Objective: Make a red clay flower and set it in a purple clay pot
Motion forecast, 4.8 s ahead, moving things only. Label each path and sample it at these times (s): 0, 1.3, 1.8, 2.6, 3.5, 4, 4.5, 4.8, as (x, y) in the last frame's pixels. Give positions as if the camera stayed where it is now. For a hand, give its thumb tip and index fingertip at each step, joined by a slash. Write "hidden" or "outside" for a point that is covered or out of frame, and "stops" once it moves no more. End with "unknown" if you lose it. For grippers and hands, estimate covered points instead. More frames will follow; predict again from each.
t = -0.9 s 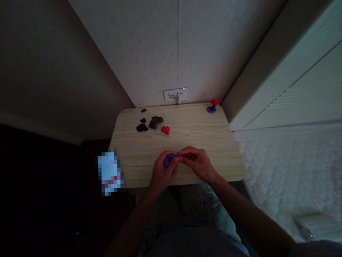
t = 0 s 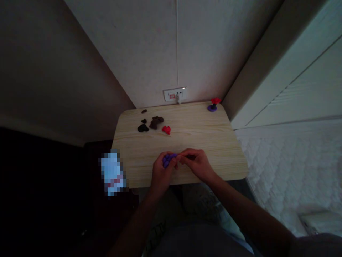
purple clay piece: (169, 158) (173, 154) (178, 155) (176, 157) (175, 158) (177, 153) stops
left hand: (177, 156)/(174, 155) (176, 153)/(173, 151) (181, 156)/(180, 156) (176, 152)/(176, 159) (179, 156)/(177, 163) (175, 151)/(173, 157) stops

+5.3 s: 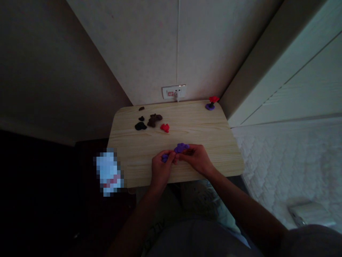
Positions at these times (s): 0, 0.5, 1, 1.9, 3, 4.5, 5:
purple clay piece: (177, 150) (178, 150) (176, 151) (167, 150) (169, 152) (174, 161) (167, 162)
left hand: (176, 152)/(175, 154) (177, 152)/(176, 154) (177, 151)/(175, 157) (166, 149)/(169, 149) (171, 152)/(170, 156) (175, 156)/(176, 162) (170, 157)/(171, 162)
right hand: (175, 157)/(177, 156) (178, 155)/(179, 158) (175, 159)/(176, 157) (170, 159)/(171, 157) (171, 157)/(173, 160) (175, 159)/(177, 161) (167, 161)/(170, 161)

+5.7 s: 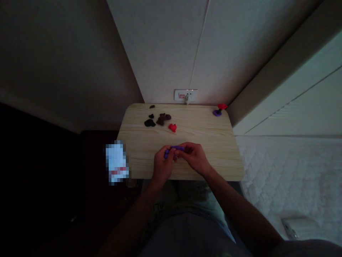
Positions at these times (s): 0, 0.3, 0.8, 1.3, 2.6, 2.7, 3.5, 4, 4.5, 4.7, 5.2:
purple clay piece: (174, 150) (179, 152) (180, 155) (182, 155) (181, 155) (180, 155) (180, 153) stops
left hand: (176, 147)/(176, 152) (179, 149)/(180, 155) (185, 154)/(184, 156) (184, 153)/(183, 156) (182, 150)/(182, 153) (181, 151)/(181, 153) (185, 153)/(182, 156) (182, 151)/(179, 156) stops
right hand: (174, 153)/(176, 152) (180, 152)/(180, 154) (185, 149)/(187, 159) (189, 148)/(189, 161) (187, 147)/(189, 158) (186, 149)/(188, 159) (183, 154)/(186, 158) (184, 152)/(186, 159) (189, 146)/(186, 157) (182, 153)/(182, 156) (183, 153)/(182, 158)

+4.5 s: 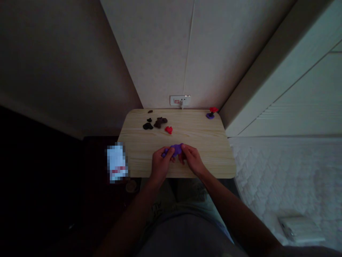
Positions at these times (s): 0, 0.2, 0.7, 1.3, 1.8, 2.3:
right hand: (182, 145)/(180, 156) (176, 151)/(177, 155) (176, 151)/(177, 156) (173, 156)/(174, 159) (174, 154)/(176, 155) (176, 153)/(176, 158)

